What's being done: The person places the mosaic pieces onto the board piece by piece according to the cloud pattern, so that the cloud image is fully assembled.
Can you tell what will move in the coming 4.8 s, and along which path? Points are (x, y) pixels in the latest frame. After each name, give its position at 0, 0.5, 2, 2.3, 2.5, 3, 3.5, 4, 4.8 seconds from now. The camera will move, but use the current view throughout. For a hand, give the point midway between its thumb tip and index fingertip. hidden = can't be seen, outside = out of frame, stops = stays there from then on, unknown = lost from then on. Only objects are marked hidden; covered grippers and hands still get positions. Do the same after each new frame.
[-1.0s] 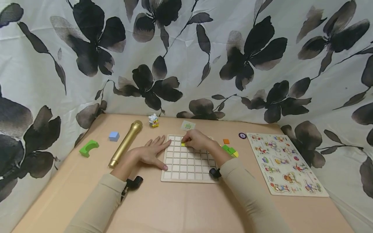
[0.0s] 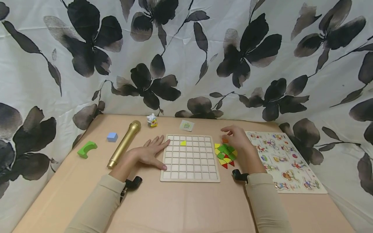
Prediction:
orange square mosaic piece: (225, 140) (225, 139) (189, 142) stops
yellow mosaic piece: (217, 146) (217, 146) (217, 146) (217, 146) (217, 146) (217, 146) (217, 146) (212, 140) (195, 144)
right hand: (221, 133) (224, 140) (189, 142) (189, 143) (190, 141) (211, 131) (216, 146) (210, 139) (192, 142)

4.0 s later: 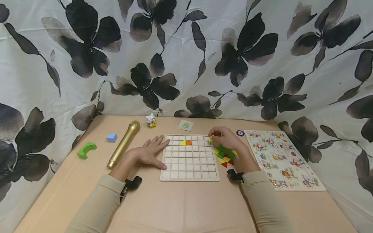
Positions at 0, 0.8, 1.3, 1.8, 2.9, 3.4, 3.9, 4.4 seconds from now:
yellow mosaic piece: (210, 139) (194, 143) stops
yellow mosaic piece: (216, 151) (216, 151) (216, 151) (216, 151) (212, 141) (189, 140) (178, 143) (175, 148)
right hand: (209, 138) (191, 142) (192, 142) (212, 140) (210, 141) (189, 141) (177, 145) (175, 150)

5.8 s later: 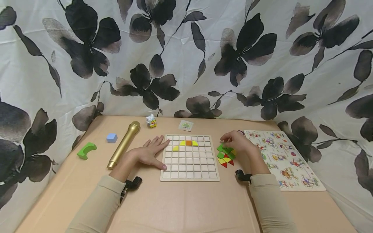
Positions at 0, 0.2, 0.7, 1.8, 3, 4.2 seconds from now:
green square mosaic piece: (223, 146) (223, 145) (224, 144) (188, 135) (182, 148) (182, 148)
right hand: (221, 143) (221, 145) (222, 145) (188, 136) (189, 141) (219, 149)

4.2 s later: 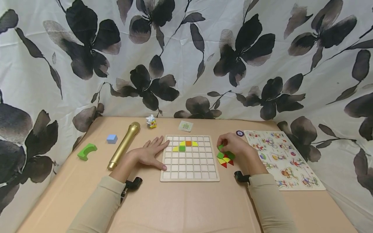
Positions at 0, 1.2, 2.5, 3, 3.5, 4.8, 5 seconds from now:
green square mosaic piece: (221, 148) (186, 144) (188, 148) stops
green square mosaic piece: (230, 148) (230, 148) (230, 148) (230, 148) (228, 148) (199, 138) (195, 145)
right hand: (219, 149) (187, 144) (201, 138) (223, 142) (228, 148) (199, 139) (195, 145)

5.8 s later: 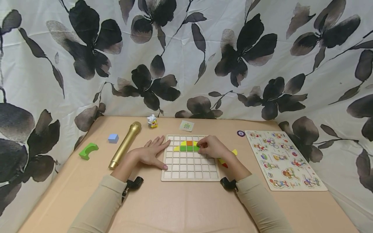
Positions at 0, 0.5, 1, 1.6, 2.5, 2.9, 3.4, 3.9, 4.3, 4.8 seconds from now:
yellow mosaic piece: (235, 152) (235, 152) (235, 152) (234, 151) (206, 142) (203, 148) stops
right hand: (196, 149) (216, 138) (233, 151) (234, 152) (205, 141) (201, 148) (202, 150) (220, 158) (221, 164) (221, 160)

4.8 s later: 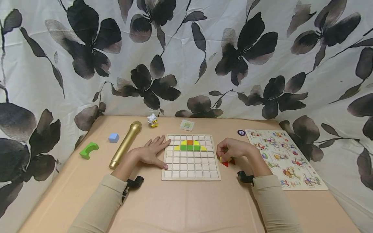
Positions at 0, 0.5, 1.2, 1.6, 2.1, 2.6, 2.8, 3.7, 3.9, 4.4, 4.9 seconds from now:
yellow mosaic piece: (221, 159) (207, 148) (183, 145) (177, 151) stops
green square mosaic piece: (228, 151) (228, 151) (228, 151) (228, 151) (228, 151) (228, 151) (228, 151) (228, 151) (227, 151) (226, 148) (211, 137)
right hand: (221, 160) (205, 147) (181, 146) (175, 155) (174, 157) (175, 153) (182, 145) (227, 148) (227, 151) (226, 147) (211, 137)

